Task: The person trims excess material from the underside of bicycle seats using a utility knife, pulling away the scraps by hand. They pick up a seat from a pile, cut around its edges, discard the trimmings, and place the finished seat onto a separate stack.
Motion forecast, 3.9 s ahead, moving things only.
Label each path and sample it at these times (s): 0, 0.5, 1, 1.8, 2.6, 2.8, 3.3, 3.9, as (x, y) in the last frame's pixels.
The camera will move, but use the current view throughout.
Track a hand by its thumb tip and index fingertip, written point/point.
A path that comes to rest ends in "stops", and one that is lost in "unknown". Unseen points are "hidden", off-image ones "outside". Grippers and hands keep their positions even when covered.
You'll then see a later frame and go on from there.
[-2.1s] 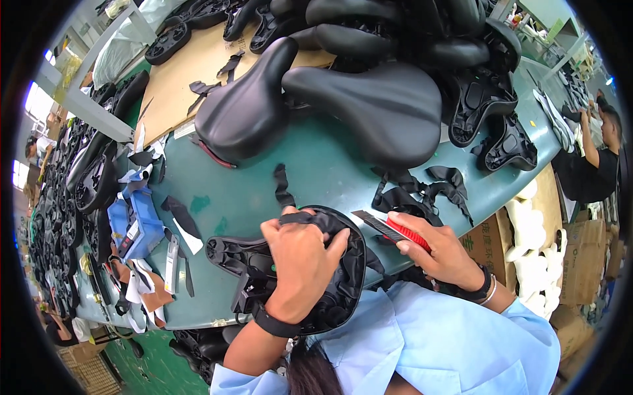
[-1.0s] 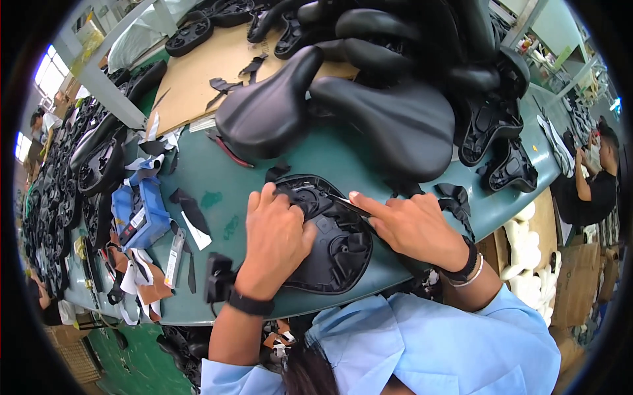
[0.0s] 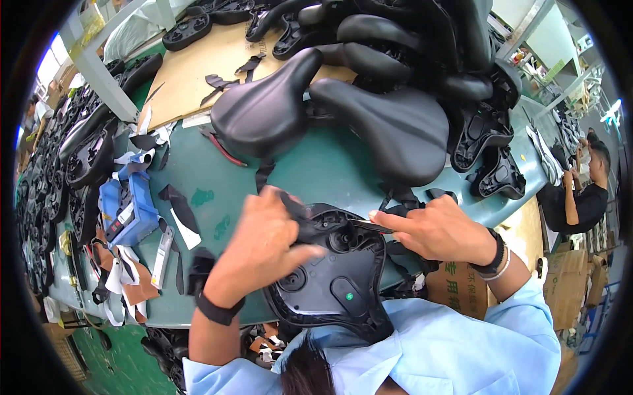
red utility knife: (378, 226) (399, 254) (403, 215) (376, 211) (385, 265) (372, 215) (355, 202) (369, 230)
black bicycle seat: (331, 276) (322, 271) (176, 40) stops
black bicycle seat: (265, 109) (265, 109) (267, 107) (304, 250) (301, 259) (302, 264) (312, 265) (318, 241)
black leather trimming strip: (302, 217) (204, 179) hidden hidden hidden hidden hidden hidden
black leather trimming strip: hidden hidden hidden hidden hidden hidden (317, 207) (274, 205)
left hand: (327, 258)/(313, 234) (231, 210)/(213, 193) (238, 87)/(215, 86) (261, 227)/(254, 217) (261, 235)/(253, 222) (262, 251)/(248, 235) (341, 226)/(319, 225) (272, 201)/(288, 194)
right hand: (403, 238)/(379, 213) (405, 273)/(404, 237) (398, 232)/(402, 206) (379, 223)/(373, 198) (401, 281)/(387, 249) (370, 249)/(374, 199) (366, 235)/(361, 180) (394, 256)/(381, 223)

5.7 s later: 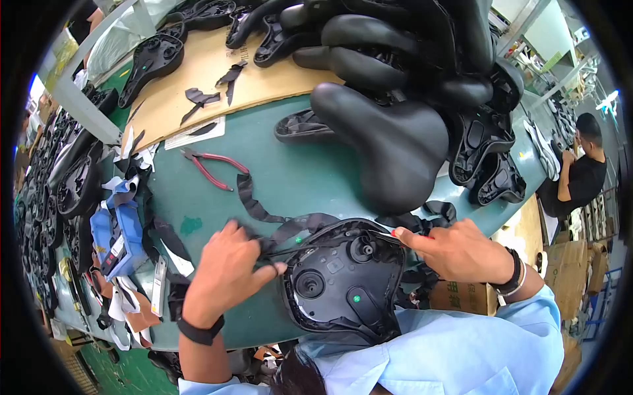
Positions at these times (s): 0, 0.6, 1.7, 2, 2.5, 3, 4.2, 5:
red utility knife: (404, 235) (411, 276) (401, 283) (399, 238) (392, 289) (369, 223) (358, 250) (400, 234)
black bicycle seat: (344, 281) (341, 288) (143, 93) stops
black bicycle seat: (391, 143) (391, 143) (309, 271) (314, 270) (309, 295) (323, 290) (295, 266) (347, 282)
black leather trimming strip: hidden hidden hidden hidden hidden (289, 263) (246, 187) (270, 216)
left hand: (268, 266)/(262, 245) (90, 293)/(90, 293) (268, 237)/(267, 224) (281, 225)/(270, 219) (258, 260)/(249, 253) (312, 282)/(294, 262) (267, 176)/(268, 199) (292, 253)/(280, 235)
right hand: (428, 257)/(400, 229) (417, 298)/(416, 266) (395, 297)/(384, 273) (408, 247)/(390, 227) (399, 302)/(395, 268) (363, 254)/(361, 202) (378, 266)/(362, 235) (422, 249)/(394, 224)

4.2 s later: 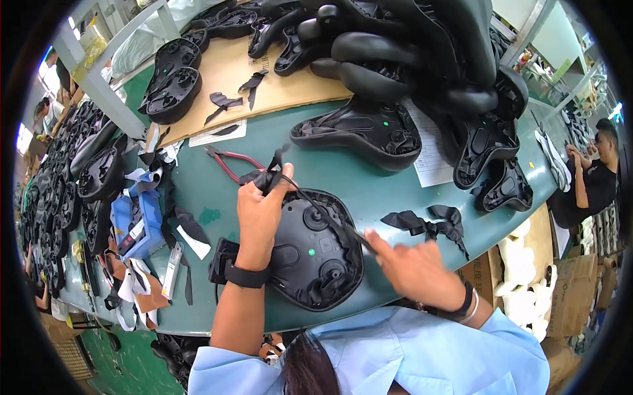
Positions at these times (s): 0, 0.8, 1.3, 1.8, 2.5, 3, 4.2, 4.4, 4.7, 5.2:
red utility knife: (366, 244) (405, 231) (403, 263) (394, 241) (359, 275) (407, 269) (386, 225) (394, 247) (391, 261) (362, 198)
black bicycle seat: (307, 251) (352, 273) (339, 287) (332, 269) (301, 230) (321, 240) (158, 81) stops
black bicycle seat: (366, 132) (366, 132) (366, 132) (366, 132) (366, 132) (366, 132) (315, 253) (314, 252) (306, 272) (305, 289)
black leather trimming strip: (269, 178) (288, 207) (155, 146) (224, 223) hidden hidden hidden hidden hidden hidden
left hand: (288, 169)/(288, 190) (305, 242)/(296, 225) (154, 132)/(170, 145) (261, 244)/(241, 228) (335, 269)/(320, 248) (285, 194)/(267, 196) (298, 201)/(284, 209) (292, 207)/(275, 219) (266, 237)/(258, 247) (257, 272)/(241, 265)
right hand: (384, 261)/(370, 230) (425, 246)/(399, 221) (421, 284)/(407, 255) (374, 274)/(402, 215) (380, 285)/(343, 274) (411, 277)/(400, 248) (408, 237)/(380, 218) (410, 262)/(384, 242) (403, 284)/(394, 251) (352, 227)/(345, 187)

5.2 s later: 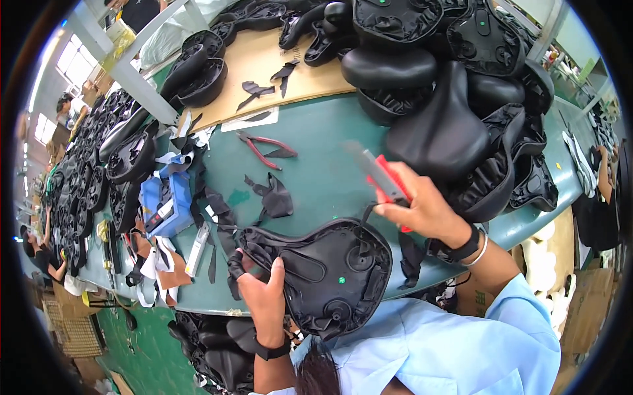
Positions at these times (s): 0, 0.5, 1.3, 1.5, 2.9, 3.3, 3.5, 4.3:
red utility knife: (386, 185) (412, 231) (382, 237) (393, 241) (417, 231) (413, 240) (423, 259) (403, 271)
black bicycle seat: (326, 275) (326, 279) (325, 272) (326, 270) (306, 276) (350, 287) (364, 264) (346, 272)
black leather trimming strip: hidden (329, 241) (315, 217) (322, 208) (209, 264) (365, 240) (295, 171) (251, 248)
left hand: (279, 256)/(264, 249) (355, 253)/(327, 261) (342, 235)/(316, 242) (337, 218)/(324, 232) (172, 251)/(215, 278) (364, 256)/(363, 240) (301, 137)/(310, 160) (251, 234)/(272, 249)
right hand: (376, 213)/(370, 174) (414, 248)/(409, 209) (402, 251)/(382, 225) (399, 262)/(379, 234) (432, 241)/(400, 224) (433, 252)/(412, 227) (435, 280)/(431, 245) (424, 289)/(413, 259)

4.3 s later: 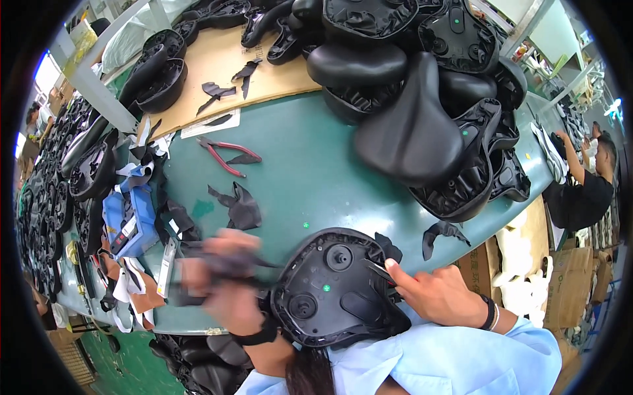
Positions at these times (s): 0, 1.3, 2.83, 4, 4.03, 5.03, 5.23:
red utility knife: (383, 273) (363, 313) (343, 236) (366, 258) (369, 259) (384, 223) (368, 222)
black bicycle seat: (334, 289) (157, 49) hidden hidden hidden hidden hidden
black bicycle seat: (410, 131) (320, 239) (312, 292) (306, 268) (307, 267) (332, 273) (321, 282)
black leather trimming strip: hidden hidden (315, 239) (257, 206) (245, 198) (259, 231) (292, 221)
left hand: (224, 250)/(247, 263) (269, 204)/(294, 201) (328, 255)/(313, 248) (290, 195)/(278, 208) (280, 190)/(273, 203) (269, 252)/(261, 241) (297, 227)/(296, 225)
right hand: (406, 289)/(392, 260) (375, 302)/(358, 293) (362, 259)/(352, 208) (384, 278)/(371, 247) (386, 282)/(375, 250) (406, 230)/(378, 211) (394, 233)/(356, 216)

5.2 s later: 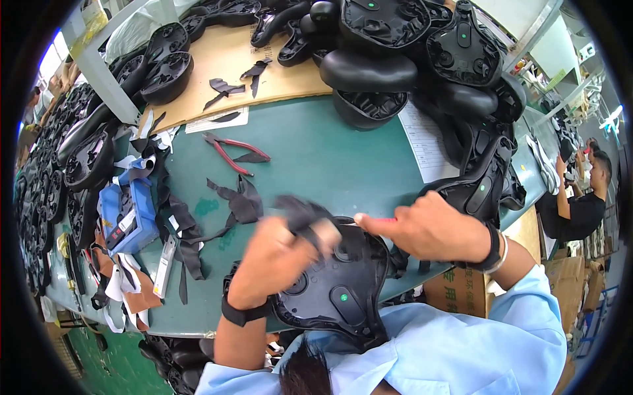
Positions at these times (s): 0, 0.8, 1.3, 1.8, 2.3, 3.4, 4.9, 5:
red utility knife: (374, 223) (375, 236) (398, 268) (372, 247) (380, 255) (367, 262) (242, 293) (243, 301)
black bicycle seat: (334, 281) (332, 289) (326, 282) (328, 300) (326, 295) (329, 300) hidden hidden
red-handled pliers: (233, 152) (233, 152) (233, 152) (233, 152) (233, 152) (233, 152) (219, 150) (227, 149)
black leather trimming strip: (305, 219) (315, 255) (183, 167) (300, 252) (287, 253) (197, 284) hidden hidden
left hand: (311, 226)/(308, 224) (340, 290)/(331, 274) (141, 171)/(174, 190) (322, 272)/(307, 261) (305, 263)/(291, 280) (195, 313)/(191, 263) (251, 302)/(253, 281) (248, 308)/(250, 288)
right hand: (399, 234)/(363, 217) (396, 253)/(363, 227) (411, 288)/(390, 260) (390, 262)/(361, 236) (405, 271)/(381, 242) (388, 283)/(370, 254) (226, 195)/(225, 162) (230, 170)/(233, 136)

